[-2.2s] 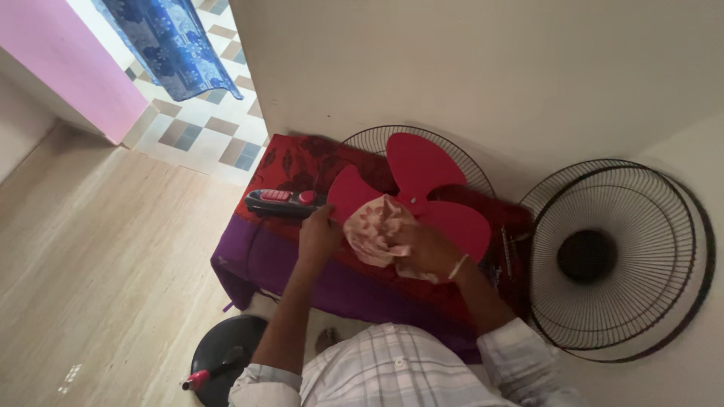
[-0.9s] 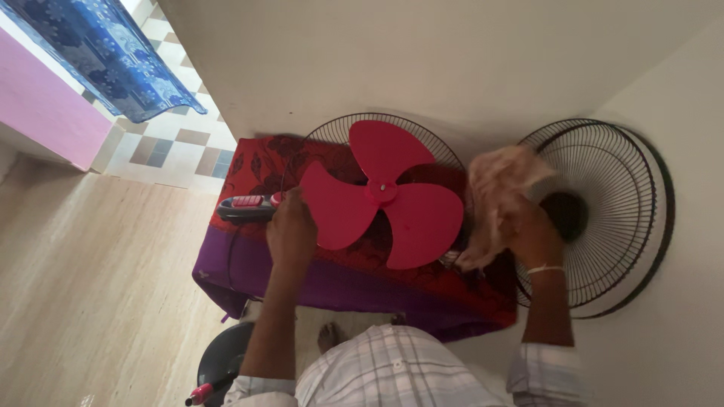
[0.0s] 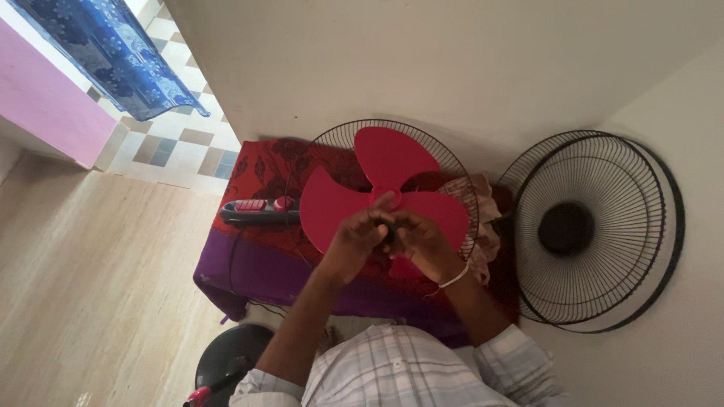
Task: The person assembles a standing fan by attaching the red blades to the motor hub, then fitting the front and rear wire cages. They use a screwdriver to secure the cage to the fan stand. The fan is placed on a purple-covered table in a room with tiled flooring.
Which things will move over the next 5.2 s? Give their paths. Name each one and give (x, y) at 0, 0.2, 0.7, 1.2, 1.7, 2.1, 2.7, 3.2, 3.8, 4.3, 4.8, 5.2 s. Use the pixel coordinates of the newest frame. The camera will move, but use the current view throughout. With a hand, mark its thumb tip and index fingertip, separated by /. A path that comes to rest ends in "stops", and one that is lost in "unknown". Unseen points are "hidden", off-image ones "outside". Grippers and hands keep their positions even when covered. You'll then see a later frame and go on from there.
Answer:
black blade locking cap: (388, 235) (395, 230) (397, 185) (389, 201) (388, 199) (389, 197) (388, 200) (387, 196) stops
left hand: (387, 227)/(393, 220) (389, 229)/(390, 209) (371, 235)/(365, 207) (383, 247)/(379, 216) (383, 248)/(382, 218) (381, 249)/(380, 217) (382, 247)/(381, 216) (381, 248)/(380, 215) (381, 245)/(380, 216) stops
right hand: (401, 228)/(385, 218) (399, 235)/(388, 220) (401, 195)/(397, 175) (395, 209)/(386, 192) (390, 208)/(386, 190) (381, 204)/(400, 193) (386, 206)/(389, 188) (381, 202)/(394, 179) (384, 196)/(394, 177) (397, 202)/(381, 186) (387, 201)/(382, 188) (382, 201)/(379, 177)

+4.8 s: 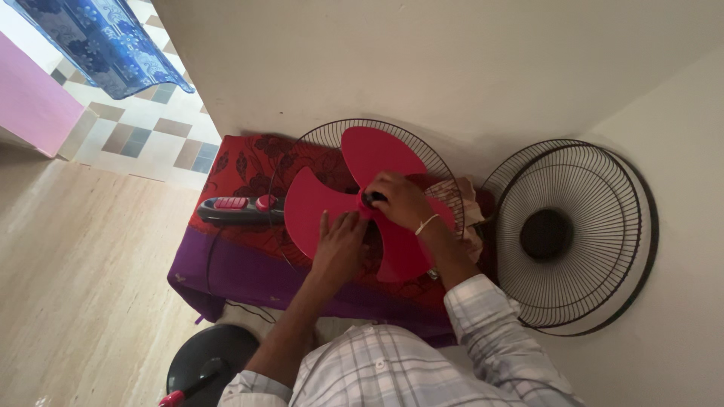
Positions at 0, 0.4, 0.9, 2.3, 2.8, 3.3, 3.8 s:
right hand: (373, 204)/(368, 191) (368, 204)/(365, 180) (367, 205)/(367, 176) (369, 188)/(385, 191) (374, 201)/(370, 182) (374, 199)/(367, 185) (362, 193)/(390, 193)

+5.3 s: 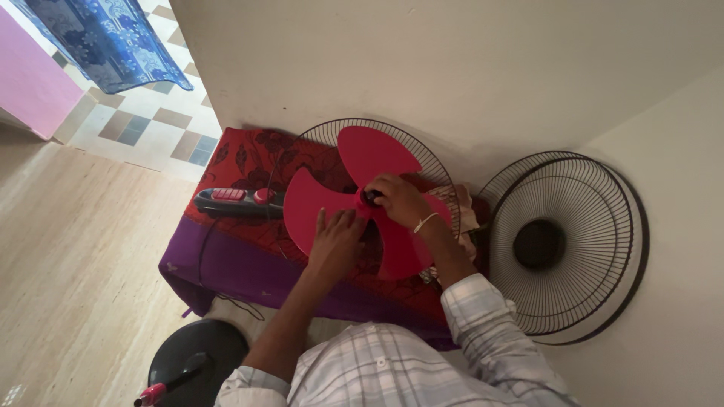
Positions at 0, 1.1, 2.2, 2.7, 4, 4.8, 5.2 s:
left hand: (359, 246)/(361, 218) (360, 243)/(362, 214) (361, 241)/(362, 213) (357, 214)/(363, 173) (351, 220)/(351, 178) (349, 206)/(346, 189) (358, 211)/(350, 184)
right hand: (375, 200)/(369, 189) (371, 202)/(372, 184) (378, 200)/(363, 186) (401, 192)/(389, 158) (412, 201)/(403, 170) (411, 204)/(400, 173) (411, 203)/(399, 175)

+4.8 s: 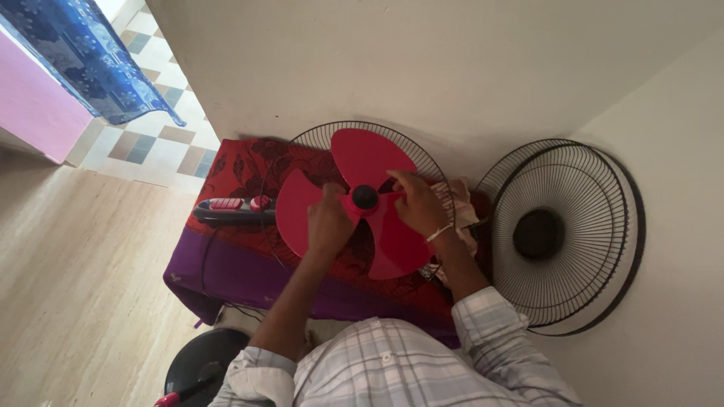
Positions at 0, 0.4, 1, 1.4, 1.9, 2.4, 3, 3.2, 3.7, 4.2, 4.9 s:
pale pink patterned cloth: (455, 210) (455, 210) (455, 210) (455, 210) (455, 210) (455, 210) (455, 210) (455, 210) (452, 208) (508, 155) (356, 198)
red three-blade fan propeller: (363, 201) (362, 199) (362, 199) (361, 200) (360, 197) (356, 195) (351, 195) (358, 191) (367, 182) stops
black blade locking cap: (364, 197) (364, 197) (364, 197) (364, 197) (362, 193) (357, 191) (351, 192) (362, 181) stops
left hand: (343, 205)/(340, 188) (353, 209)/(343, 183) (349, 212)/(343, 179) (343, 219)/(340, 182) (363, 226)/(343, 188) (357, 220)/(341, 188) (354, 223)/(338, 186) (357, 218)/(339, 186) (348, 210)/(344, 193) (352, 199)/(349, 184) (367, 230)/(370, 200)
right hand: (401, 199)/(389, 169) (401, 198)/(388, 170) (400, 200)/(387, 175) (384, 196)/(381, 177) (362, 197)/(364, 184) (362, 196)/(352, 182) (361, 191)/(345, 175) (430, 162)/(423, 154) (449, 236)/(450, 236) (536, 165)/(548, 160) (360, 218)/(355, 190)

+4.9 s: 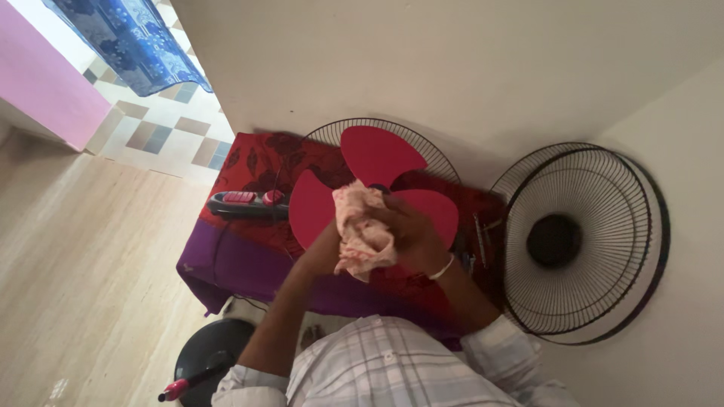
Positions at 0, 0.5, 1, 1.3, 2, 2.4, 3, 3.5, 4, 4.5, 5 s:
pale pink patterned cloth: (363, 231) (377, 206) (395, 238) (392, 250) (424, 237) (404, 191) (460, 249) (474, 203) stops
red three-blade fan propeller: (374, 199) (366, 197) (365, 195) (363, 193) (368, 192) (369, 191) (373, 191) (372, 190) (377, 188) (398, 189) (376, 203)
black cage rim ring: (587, 245) (587, 245) (587, 245) (587, 245) (587, 245) (587, 245) (587, 245) (587, 245) (587, 245) (577, 225) (589, 214)
left hand: (374, 250)/(378, 218) (343, 252)/(334, 211) (354, 269)/(335, 211) (351, 270)/(336, 214) (347, 244)/(333, 209) (374, 266)/(372, 220) (356, 258)/(371, 222) (357, 253)/(364, 222) (369, 239)/(376, 229) (397, 242)/(405, 234) (422, 255)/(428, 240)
right hand: (366, 241)/(363, 213) (385, 210)/(383, 191) (393, 240)/(394, 224) (395, 251)/(391, 232) (433, 222)/(432, 210) (392, 203)/(386, 185) (460, 243)/(451, 231) (489, 228)/(484, 220) (571, 248)/(623, 237) (588, 262)/(607, 247) (545, 241)/(567, 237)

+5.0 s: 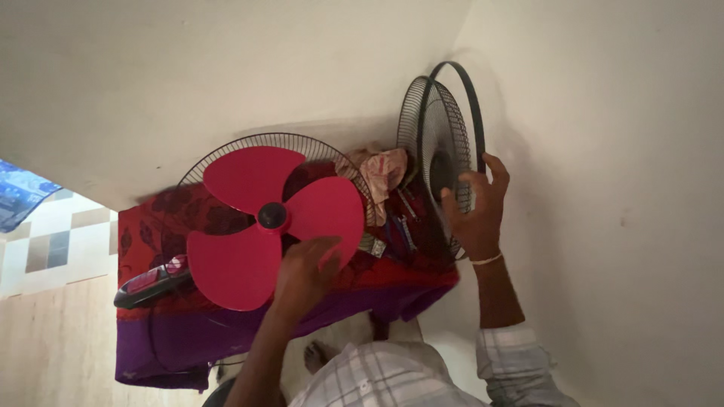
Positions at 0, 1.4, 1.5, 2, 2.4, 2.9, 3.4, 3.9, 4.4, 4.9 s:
front wire fan cage with black center badge: (437, 172) (374, 167) (362, 168) (258, 199) (220, 211) (228, 219) (230, 213) (229, 214) (231, 215) (225, 221)
black cage rim ring: (451, 161) (442, 181) (439, 184) (425, 198) (399, 197) (381, 208) (425, 185) (450, 157) (482, 145) (428, 158)
left hand: (337, 257)/(337, 240) (395, 252)/(390, 241) (383, 260)/(381, 252) (239, 321)/(229, 311) (164, 349)/(155, 336) (162, 330)/(165, 320) (158, 328)/(158, 316) (158, 331)/(151, 321) stops
right hand: (446, 189)/(462, 178) (466, 178)/(463, 171) (460, 182)/(457, 174) (424, 204)/(422, 192) (388, 215)/(389, 194) (375, 227)/(372, 206) (458, 177)/(462, 162) (517, 161)/(533, 146) (567, 165)/(591, 152) (525, 162)/(544, 144)

